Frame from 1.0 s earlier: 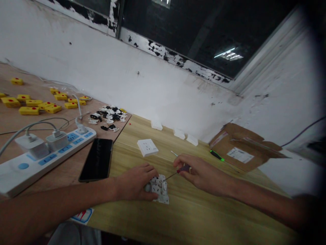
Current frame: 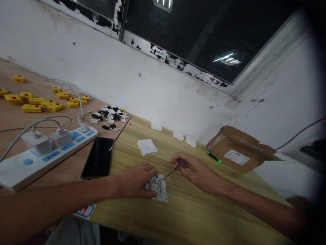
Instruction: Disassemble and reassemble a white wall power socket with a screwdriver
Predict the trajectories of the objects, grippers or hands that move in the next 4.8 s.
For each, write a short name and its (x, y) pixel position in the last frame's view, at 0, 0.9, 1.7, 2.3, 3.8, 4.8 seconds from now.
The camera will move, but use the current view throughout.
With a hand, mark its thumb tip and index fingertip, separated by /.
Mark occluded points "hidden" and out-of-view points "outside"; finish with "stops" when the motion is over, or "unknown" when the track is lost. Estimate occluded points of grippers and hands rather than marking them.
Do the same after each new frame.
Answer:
purple and red handled screwdriver: (176, 168) (174, 168) (180, 173) (174, 170) (165, 169) (164, 175)
right hand: (180, 168)/(173, 165) (181, 165)/(174, 158) (181, 170)/(176, 166) (175, 166)/(170, 167) (175, 168)/(167, 174) (169, 171)/(170, 177)

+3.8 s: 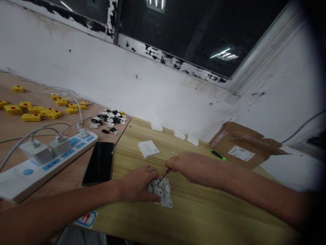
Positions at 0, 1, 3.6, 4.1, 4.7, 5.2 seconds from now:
right hand: (178, 169)/(170, 176) (171, 174)/(173, 179) (170, 176)/(169, 165) (171, 175)/(169, 167) (174, 177)/(171, 167) (173, 175)/(169, 168)

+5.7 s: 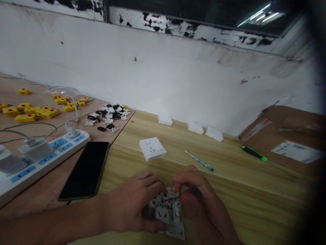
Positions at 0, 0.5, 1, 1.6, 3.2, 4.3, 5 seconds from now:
white socket base with exposed mechanism: (165, 212) (164, 213) (164, 213) (164, 214) (164, 216) (163, 235) (164, 222)
purple and red handled screwdriver: (183, 195) (177, 193) (174, 194) (171, 189) (156, 193) hidden (170, 193)
left hand: (165, 236)/(171, 197) (164, 236)/(171, 197) (164, 235)/(170, 197) (165, 234)/(170, 196) (162, 241)/(168, 199) (162, 215)/(171, 188) (164, 197)/(160, 194)
right hand: (184, 192)/(175, 183) (184, 194)/(178, 183) (188, 194)/(178, 174) (180, 190)/(173, 173) (174, 176)/(169, 181) (165, 203)/(157, 200) (161, 195)/(159, 178)

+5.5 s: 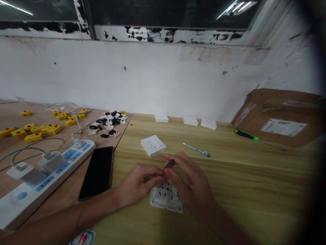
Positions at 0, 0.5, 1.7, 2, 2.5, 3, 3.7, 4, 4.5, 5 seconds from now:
white socket base with exposed mechanism: (166, 195) (167, 195) (167, 194) (167, 193) (169, 192) (168, 190) (167, 186) stops
purple and red handled screwdriver: (168, 168) (165, 167) (170, 167) (171, 165) (200, 150) (177, 154) stops
blue tester screwdriver: (197, 150) (197, 150) (197, 150) (197, 150) (197, 150) (196, 149) (195, 209) (193, 209) (192, 206) (188, 199)
left hand: (165, 179)/(170, 181) (163, 177)/(164, 181) (164, 178)/(165, 179) (169, 189)/(167, 174) (167, 217)/(172, 178) (167, 211)/(172, 177) (170, 202)/(172, 171) (170, 200)/(170, 169) (170, 200)/(172, 169) (171, 201)/(172, 168)
right hand: (168, 168)/(162, 157) (163, 172)/(163, 158) (166, 170)/(163, 152) (169, 167)/(166, 149) (199, 150)/(204, 148) (199, 152)/(198, 152) (195, 209)/(193, 208) (193, 207)/(191, 219) (193, 207)/(192, 213) (194, 205)/(192, 207)

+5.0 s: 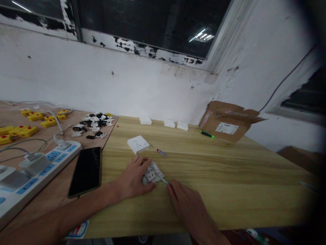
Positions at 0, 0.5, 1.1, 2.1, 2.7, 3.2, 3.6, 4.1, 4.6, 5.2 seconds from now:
blue tester screwdriver: (166, 182) (176, 188) (171, 190) (174, 157) (173, 165) (170, 174) (167, 175) (164, 176) (159, 179) (160, 177)
left hand: (153, 185)/(154, 160) (149, 184)/(156, 162) (152, 182)/(155, 161) (150, 182)/(155, 159) (152, 184)/(154, 159) (147, 183)/(156, 161) stops
right hand: (170, 185)/(169, 188) (176, 188)/(172, 187) (170, 189)/(164, 189) (172, 160)/(169, 158) (170, 168)/(168, 170) (168, 176)/(168, 182) (165, 177)/(169, 184) (162, 178)/(164, 184) (163, 180)/(164, 185) (163, 177)/(162, 183)

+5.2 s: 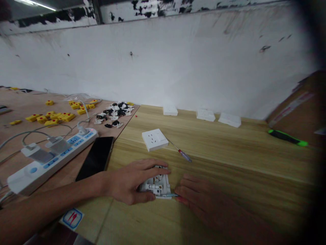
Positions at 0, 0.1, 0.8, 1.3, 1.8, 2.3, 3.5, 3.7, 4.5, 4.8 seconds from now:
white socket base with exposed mechanism: (156, 182) (157, 183) (158, 186) (156, 187) (156, 189) (155, 187) (152, 188) (152, 189) (156, 188) (158, 184)
blue tester screwdriver: (172, 195) (173, 196) (173, 199) (171, 200) (179, 203) (177, 201) (175, 200) (171, 204) (175, 199) (177, 192)
left hand: (152, 198)/(175, 170) (152, 199)/(177, 172) (153, 201)/(177, 177) (151, 203)/(175, 181) (151, 202)/(175, 180) (150, 203)/(172, 181) (148, 203)/(173, 180) (148, 203)/(171, 180) (157, 210)/(172, 173) (162, 213)/(166, 169)
right hand: (178, 193)/(177, 200) (178, 194)/(177, 200) (176, 200)/(180, 203) (176, 200)/(178, 203) (181, 202)/(185, 208) (177, 201)/(180, 205) (175, 200)/(175, 204) (173, 200)/(175, 209) (183, 199)/(185, 204) (183, 191)/(186, 191)

